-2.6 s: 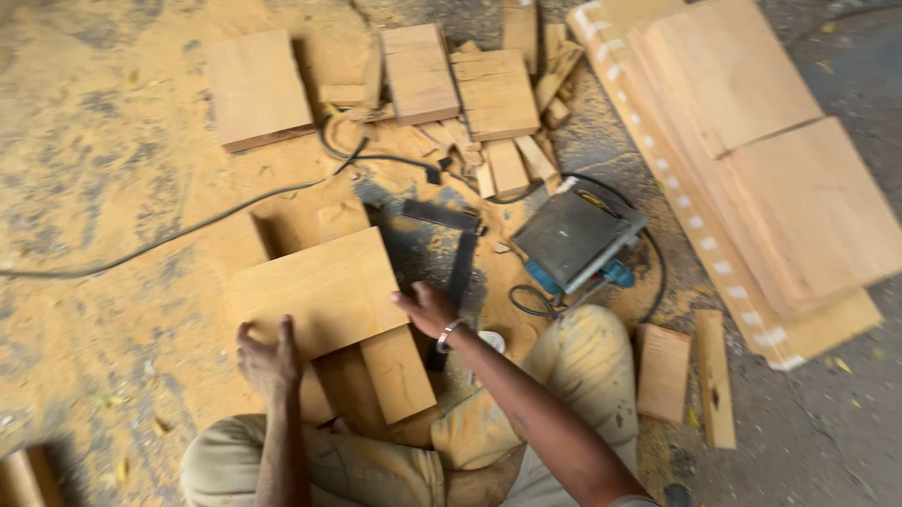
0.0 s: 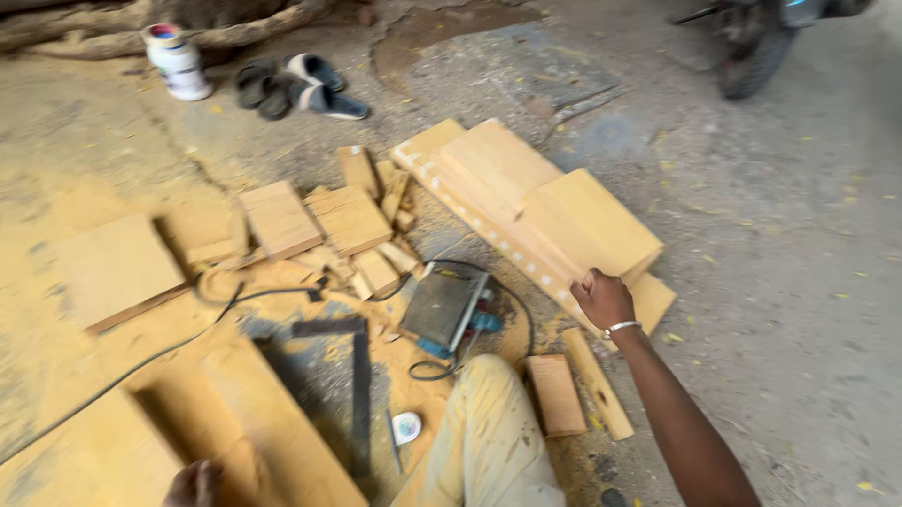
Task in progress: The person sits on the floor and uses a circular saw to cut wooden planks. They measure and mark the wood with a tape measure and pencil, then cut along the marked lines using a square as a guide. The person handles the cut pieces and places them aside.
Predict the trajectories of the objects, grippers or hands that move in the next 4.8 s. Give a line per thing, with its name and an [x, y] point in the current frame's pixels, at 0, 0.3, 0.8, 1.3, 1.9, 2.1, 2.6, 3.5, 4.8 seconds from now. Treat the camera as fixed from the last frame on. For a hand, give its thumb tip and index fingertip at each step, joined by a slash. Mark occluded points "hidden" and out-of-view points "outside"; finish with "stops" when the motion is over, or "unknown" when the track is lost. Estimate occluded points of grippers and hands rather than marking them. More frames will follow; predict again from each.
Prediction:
small white and blue tape measure: [406, 427] [406, 427] [400, 426] [389, 428] hidden hidden hidden hidden [401, 407]
right hand: [569, 286]/[588, 296] [452, 406]/[465, 397] [375, 412]/[394, 404] [372, 406]/[389, 404] [336, 394]/[356, 393] [333, 396]/[352, 395] [324, 402]/[342, 401] [324, 405]/[340, 405] [389, 396]/[403, 398]

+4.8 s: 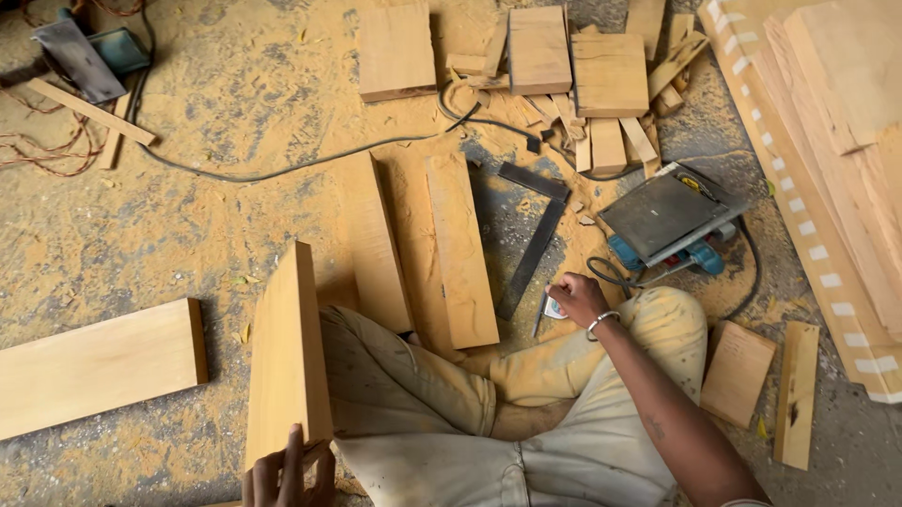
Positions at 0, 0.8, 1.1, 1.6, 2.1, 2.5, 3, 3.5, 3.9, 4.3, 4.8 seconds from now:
wide wooden board with cracked end and knot: [286, 363] [271, 382] [257, 394] [185, 300] [358, 230] [425, 212] [431, 219] [428, 233] [429, 221] [429, 200] [427, 206]
dark metal try square: [540, 237] [540, 237] [540, 237] [540, 237] [540, 237] [540, 237] [540, 237] [552, 235] [557, 230] [549, 221] [525, 235]
small white and blue tape measure: [555, 306] hidden hidden hidden [574, 299] stops
blue marking pen: [540, 315] [540, 315] [545, 301] [552, 279] [560, 258] [552, 255] [553, 260] [545, 240] [573, 225] [580, 205] [555, 219]
left hand: [325, 449]/[294, 430] [325, 475]/[291, 480] [254, 465]/[242, 473] [88, 287]/[98, 293] [376, 161]/[360, 193] [504, 148]/[472, 174] [457, 172]/[435, 167] [422, 203]/[400, 193] [482, 159]/[467, 157] [487, 150]/[474, 139] [477, 162]/[468, 176]
right hand: [548, 289]/[559, 297] [541, 291]/[554, 289] [539, 293]/[549, 290] [538, 286]/[553, 291] [557, 265]/[561, 265] [540, 264]/[555, 274] [541, 264]/[560, 279] [525, 250]/[548, 264] [552, 222]/[559, 225] [552, 210]/[560, 219] [529, 226]/[545, 236]

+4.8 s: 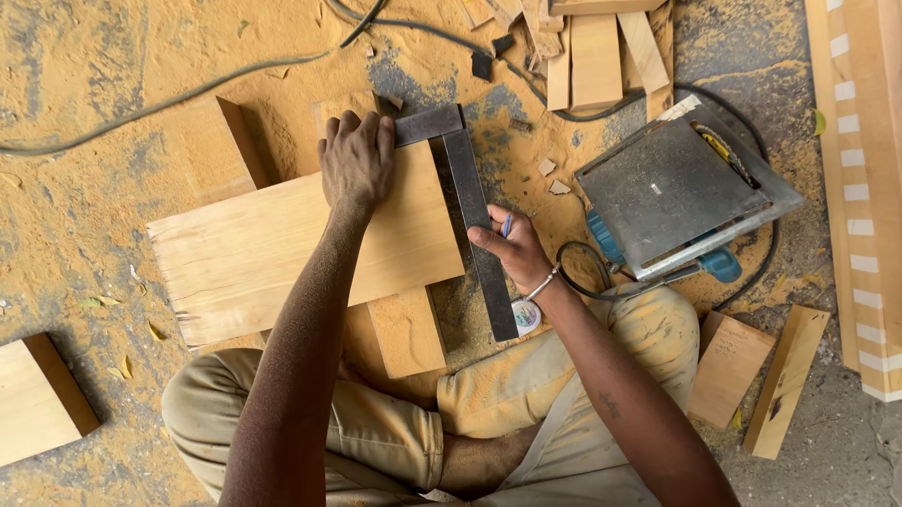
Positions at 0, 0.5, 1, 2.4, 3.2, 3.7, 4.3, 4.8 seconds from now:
wide wooden board with cracked end and knot: [306, 244] [304, 238] [309, 239] [309, 242] [314, 237] [317, 230] [327, 219] [322, 181]
dark metal try square: [471, 197] [457, 205] [454, 207] [456, 184] [436, 190] [428, 187] [435, 174] [453, 148]
teal circular saw: [684, 200] [684, 200] [684, 200] [684, 200] [684, 200] [684, 200] [684, 200] [619, 201]
blue marking pen: [507, 225] [490, 247] [489, 248] hidden [483, 325] stops
left hand: [385, 119]/[376, 134] [363, 124]/[362, 151] [360, 126]/[359, 157] [363, 104]/[360, 131] [346, 120]/[328, 133] [342, 115]/[327, 133] [324, 104]/[317, 116] [327, 70]/[316, 67]
right hand: [471, 232]/[494, 235] [465, 262]/[500, 256] [468, 262]/[496, 259] [455, 229]/[482, 246] [472, 255]/[477, 249] [465, 251]/[468, 238] [714, 206]/[703, 212] unknown

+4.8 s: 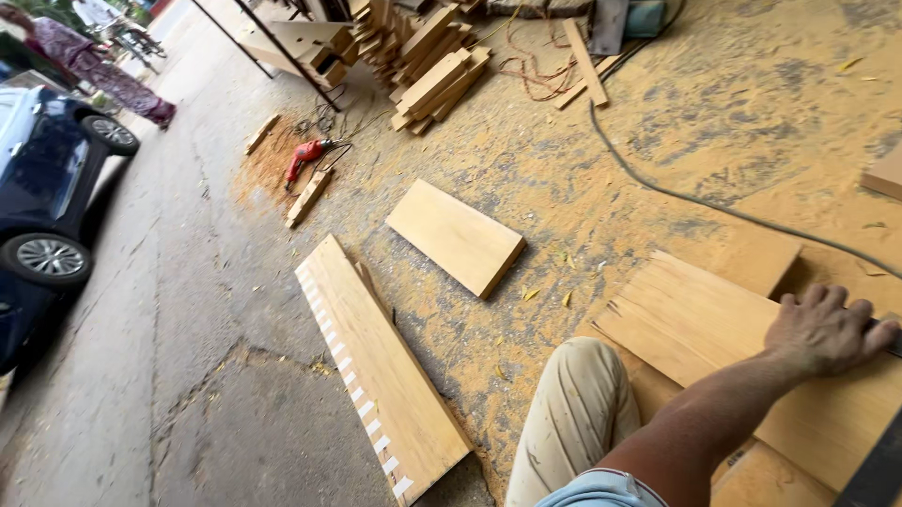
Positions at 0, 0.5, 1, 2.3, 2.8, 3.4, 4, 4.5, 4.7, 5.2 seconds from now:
wide wooden board with cracked end and knot: [754, 359] [708, 369] [726, 383] [712, 380] [711, 381] [714, 383] [710, 378] [707, 373] [703, 369] [699, 367]
dark metal try square: [879, 465] [826, 426] [869, 486] [886, 481] [892, 478] [901, 475] [895, 468] [891, 466] [889, 464] [878, 474]
left hand: [884, 326]/[858, 313] [802, 315]/[777, 311] [861, 357]/[826, 355] [849, 351]/[816, 344] stops

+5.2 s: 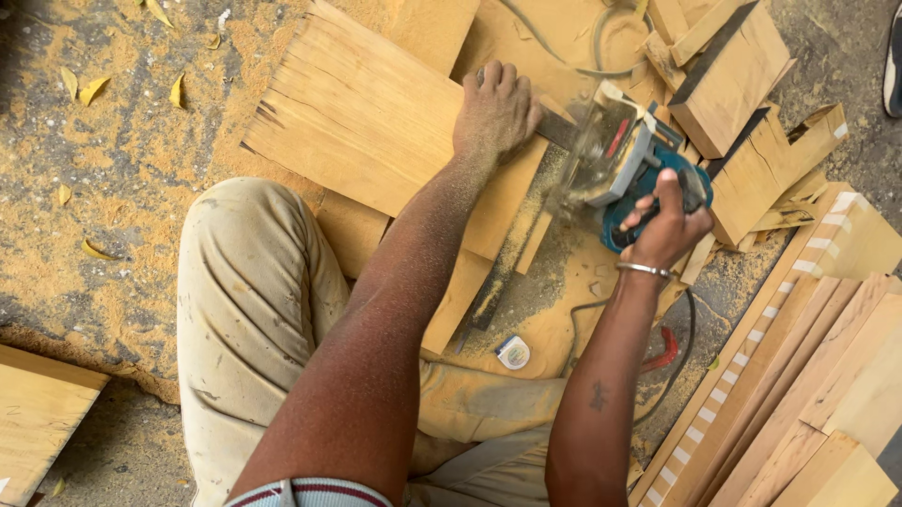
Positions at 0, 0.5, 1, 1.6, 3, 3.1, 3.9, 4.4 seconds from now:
wide wooden board with cracked end and knot: [397, 134] [385, 122] [422, 142] [448, 135] [520, 82] [525, 85] [567, 139] [450, 168]
dark metal try square: [528, 208] [516, 203] [509, 190] [505, 185] [518, 263] [506, 260] [454, 303] [454, 303]
teal circular saw: [631, 166] [651, 267] [624, 314] [640, 317] stops
blue marking pen: [464, 335] [464, 335] [464, 335] [464, 335] [464, 335] [464, 335] [537, 352] [585, 363]
left hand: [537, 103]/[506, 90] [531, 83]/[501, 75] [551, 85]/[515, 72] [551, 98]/[505, 67] [550, 93]/[551, 45] [557, 78]/[551, 27] [501, 72]/[501, 77] [390, 155]/[389, 162]
right hand: [667, 172]/[662, 184] [712, 314]/[682, 310] [650, 367]/[642, 350] [650, 382]/[626, 364] [487, 274]/[476, 292] [479, 277]/[468, 290] [473, 307]/[482, 300] [557, 326]/[559, 318]

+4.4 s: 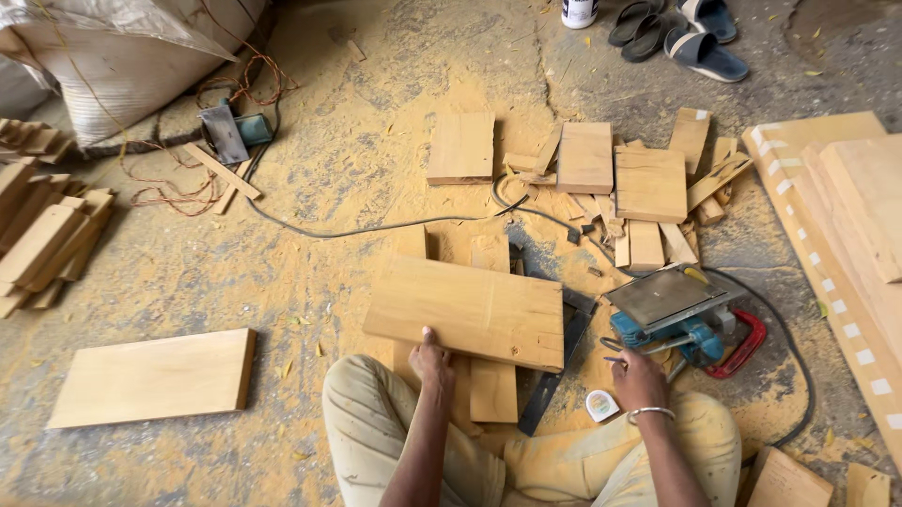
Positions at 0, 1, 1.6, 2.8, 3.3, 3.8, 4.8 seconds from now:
small white and blue tape measure: [602, 406] [551, 388] [528, 379] [590, 333] [577, 320] [572, 309] [531, 308]
blue marking pen: [617, 361] [550, 375] [523, 357] [583, 322] [571, 311] [554, 288] [514, 286]
left hand: [425, 325]/[433, 332] [521, 405]/[519, 393] [509, 373]/[511, 375] [375, 310]/[375, 319] [391, 307]/[378, 303] [529, 341]/[513, 305] [530, 340]/[513, 305]
right hand: [614, 363]/[618, 359] [552, 394]/[551, 386] [519, 385]/[525, 365] [581, 339]/[592, 339] [569, 328]/[585, 326] [554, 309]/[575, 300] [509, 301]/[511, 301]

